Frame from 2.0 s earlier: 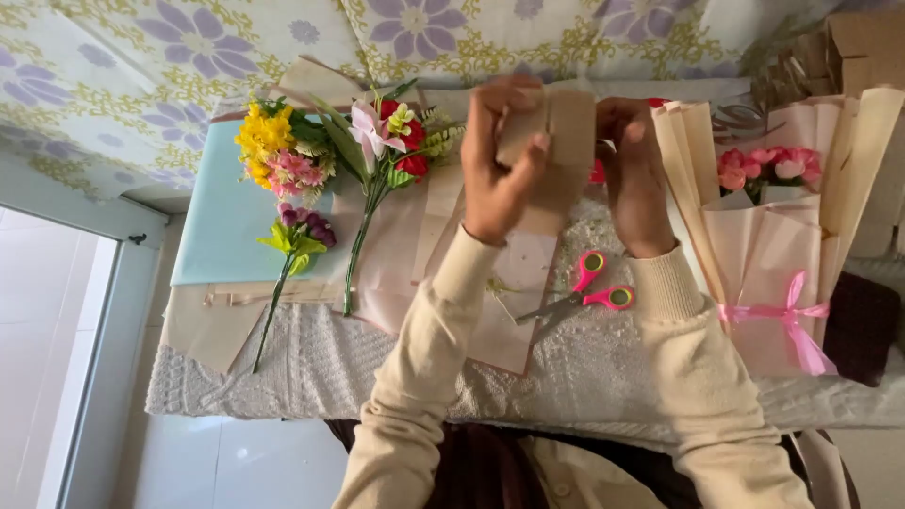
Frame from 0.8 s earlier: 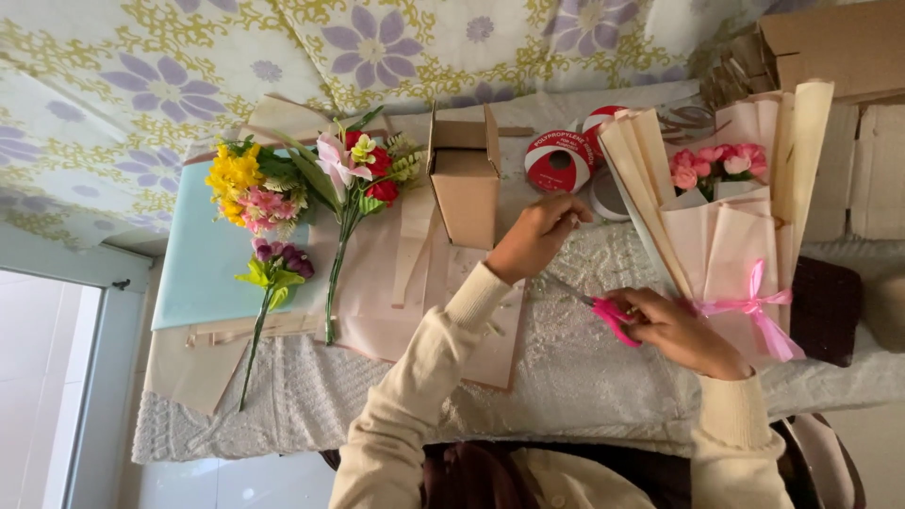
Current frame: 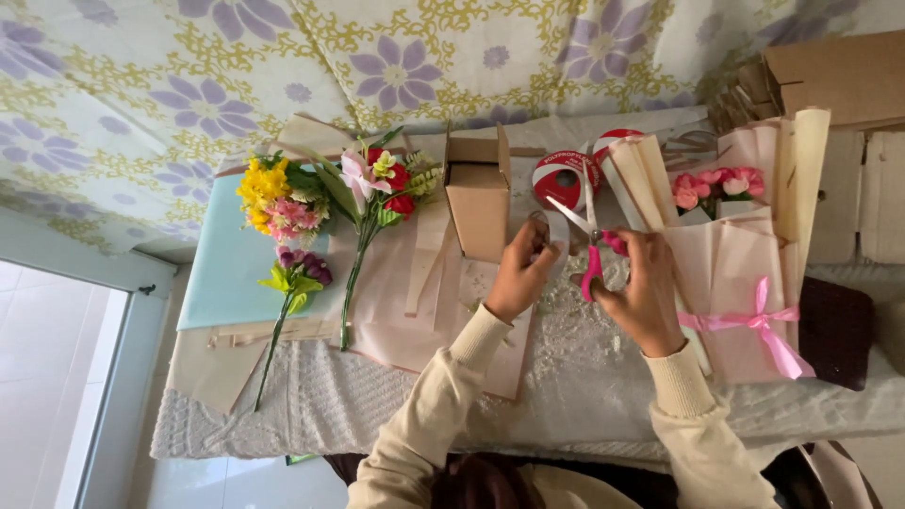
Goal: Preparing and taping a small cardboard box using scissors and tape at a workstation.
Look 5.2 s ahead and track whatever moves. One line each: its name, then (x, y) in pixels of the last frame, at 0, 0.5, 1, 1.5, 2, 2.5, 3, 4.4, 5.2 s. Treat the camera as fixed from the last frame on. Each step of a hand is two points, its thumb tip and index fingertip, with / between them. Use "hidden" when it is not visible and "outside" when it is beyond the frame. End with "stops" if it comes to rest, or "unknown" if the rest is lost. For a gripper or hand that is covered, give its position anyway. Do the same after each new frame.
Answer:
pink-handled scissors: (593, 238) (601, 247) (608, 249) (612, 244) (580, 238) (576, 235) (583, 237) (564, 240) (572, 236)
roll of clear tape: (546, 232) (558, 232) (576, 231) (566, 219) (554, 231) (555, 230) (554, 232) (542, 241) (548, 234)
left hand: (557, 245)/(550, 243) (577, 230)/(557, 212) (572, 215)/(575, 228) (557, 228)/(538, 192) (549, 245)/(555, 253) (536, 248)/(550, 259) (545, 264)/(552, 257) (541, 259)/(551, 261) (542, 247)/(551, 253)
right hand: (587, 284)/(607, 236) (603, 287)/(621, 241) (601, 280)/(630, 245) (577, 260)/(623, 225) (546, 279)/(577, 217) (540, 277)/(574, 218) (547, 279)/(582, 218) (539, 271)/(550, 241) (546, 260)/(561, 236)

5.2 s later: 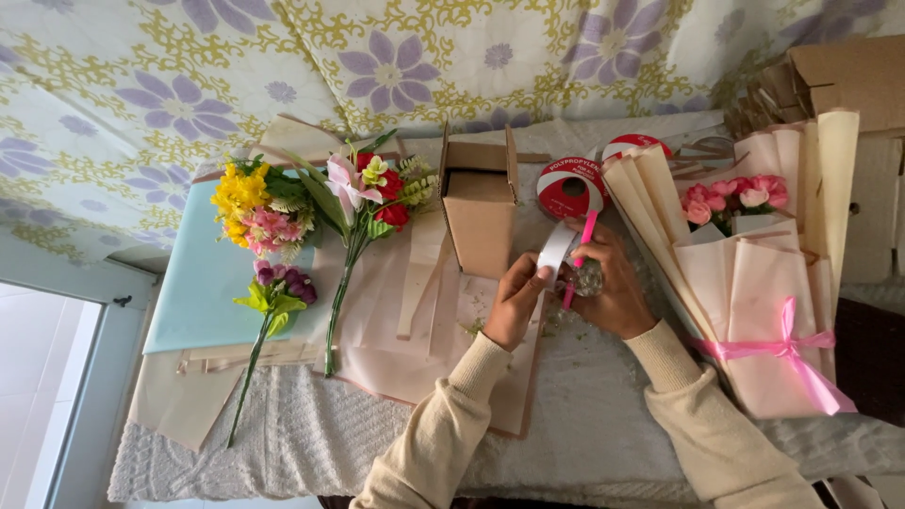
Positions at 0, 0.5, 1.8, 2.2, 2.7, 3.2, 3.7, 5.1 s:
pink-handled scissors: (581, 254) (595, 264) (588, 264) (579, 264) (576, 267) (583, 268) (579, 268) (598, 264)
left hand: (547, 266)/(557, 273) (553, 278)/(554, 290) (546, 274)/(543, 287) (541, 277)/(553, 279) (540, 278)/(548, 280) (545, 285)/(548, 287) (546, 275)/(552, 287) (549, 276)/(562, 278)
right hand: (551, 281)/(569, 255) (547, 297)/(586, 247) (549, 285)/(584, 258) (545, 295)/(568, 269) (542, 294)/(561, 269) (550, 299)/(581, 261) (542, 296)/(571, 266) (536, 291)/(588, 248)

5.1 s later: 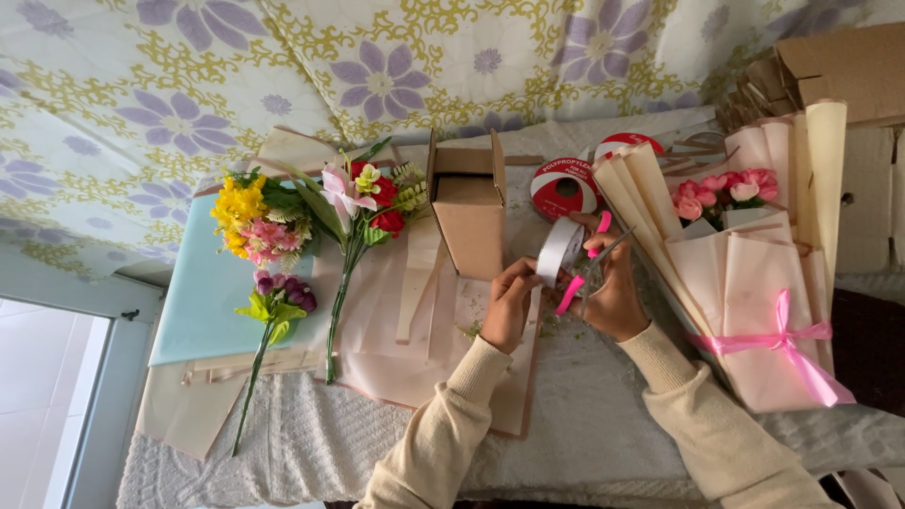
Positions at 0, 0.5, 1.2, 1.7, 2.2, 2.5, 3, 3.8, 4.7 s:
roll of clear tape: (560, 250) (557, 251) (561, 252) (567, 251) (567, 254) (573, 255) (571, 259) (554, 268) (572, 317)
left hand: (544, 277)/(557, 279) (538, 275)/(553, 281) (539, 271)/(556, 273) (541, 271)/(542, 265) (536, 271)/(538, 270) (544, 276)/(544, 270) (548, 279)/(549, 282) (543, 282)/(554, 283) (581, 318)/(526, 238)
right hand: (531, 292)/(580, 248) (542, 286)/(583, 250) (533, 290)/(585, 247) (546, 288)/(597, 243) (555, 288)/(595, 248) (552, 291)/(599, 245) (547, 294)/(594, 244) (556, 281)/(571, 250) (572, 279)/(596, 252)

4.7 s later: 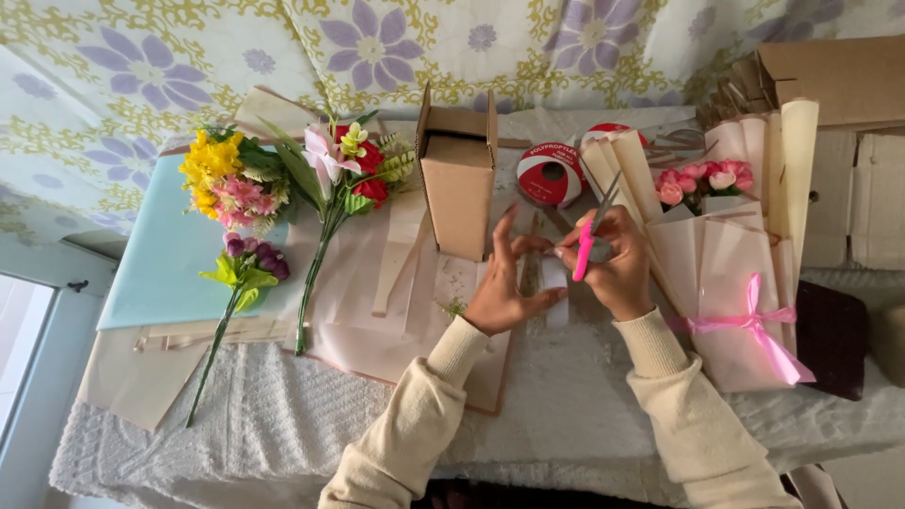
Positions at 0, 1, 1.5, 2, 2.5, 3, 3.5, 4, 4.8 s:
pink-handled scissors: (591, 232) (637, 206) (592, 306) (570, 309) (571, 307) (581, 276) (572, 263) (564, 262) (587, 302)
roll of clear tape: (554, 290) (542, 320) (501, 332) (501, 341) (494, 339) (510, 309) (535, 313) (535, 323) (530, 337)
left hand: (563, 290)/(513, 207) (558, 295)/(571, 242) (523, 298)/(534, 240) (528, 314)/(547, 266) (525, 307)/(545, 265) (521, 279)/(500, 189) (523, 270)/(542, 254) (537, 282)/(492, 192) (529, 305)/(538, 215)
right hand: (556, 253)/(582, 224) (575, 240)/(596, 210) (600, 351)/(583, 322) (595, 358)/(580, 330) (592, 353)/(580, 327) (551, 370)/(544, 275) (541, 337)/(549, 277) (530, 312)/(544, 285) (608, 352)/(573, 290)

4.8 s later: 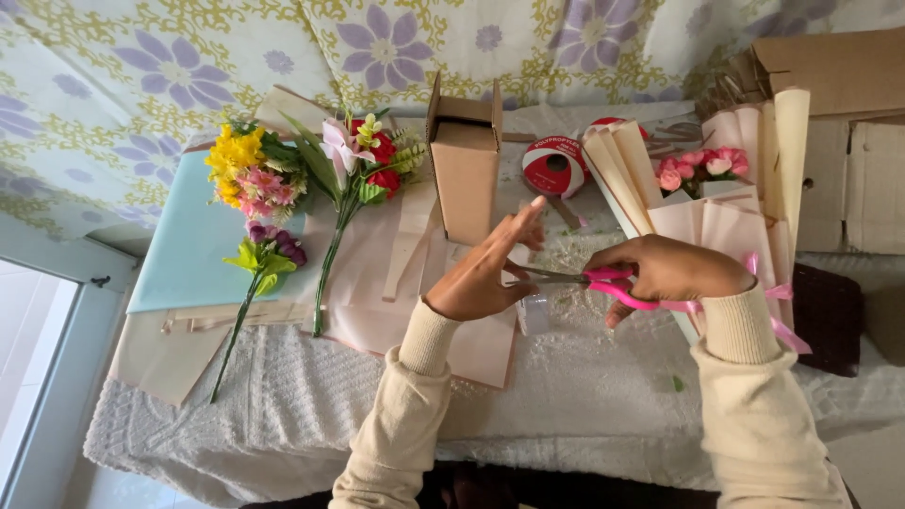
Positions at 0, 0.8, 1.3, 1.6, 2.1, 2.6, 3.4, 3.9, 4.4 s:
small brown cardboard box: (465, 165) (465, 165) (465, 165) (465, 165) (465, 165) (465, 165) (465, 165) (472, 170) (495, 183)
pink-handled scissors: (587, 280) (594, 279) (564, 300) stops
roll of clear tape: (533, 311) (536, 300) (532, 307) (541, 299) (558, 232) (534, 180) (519, 232) stops
left hand: (532, 285)/(540, 197) (528, 261)/(522, 187) (538, 249)/(527, 195) (525, 240)/(520, 192) (527, 240)/(510, 184) (508, 240)/(504, 174) (396, 116)/(308, 53) (471, 157)/(418, 36) (521, 148)/(488, 63)
right hand: (608, 331)/(575, 274) (586, 317)/(602, 294) (551, 293)/(552, 285) (558, 286)/(546, 298) (566, 243)/(569, 223) (512, 215)/(515, 193) (618, 101)/(660, 77) (547, 120)/(592, 55) (547, 136)/(584, 54)

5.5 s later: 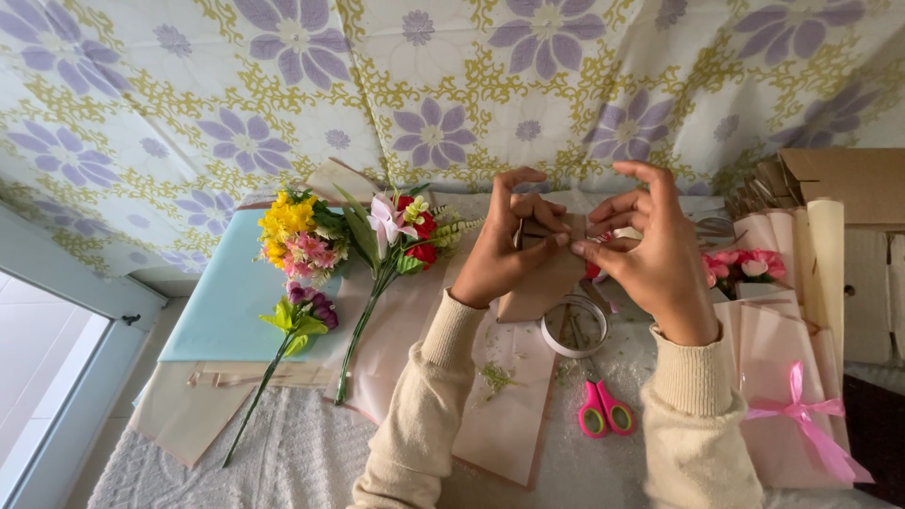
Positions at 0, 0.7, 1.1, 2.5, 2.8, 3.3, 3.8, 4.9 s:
left hand: (566, 236)/(544, 176) (562, 235)/(539, 177) (561, 229)/(532, 174) (550, 225)/(520, 172) (550, 226)/(522, 173) (555, 228)/(527, 175) (552, 226)/(526, 174) (535, 255)/(495, 149)
right hand: (577, 248)/(621, 165) (578, 244)/(638, 156) (571, 230)/(625, 173) (584, 247)/(610, 205) (578, 229)/(603, 200) (580, 216)/(591, 203) (559, 230)/(574, 201) (538, 269)/(546, 194)

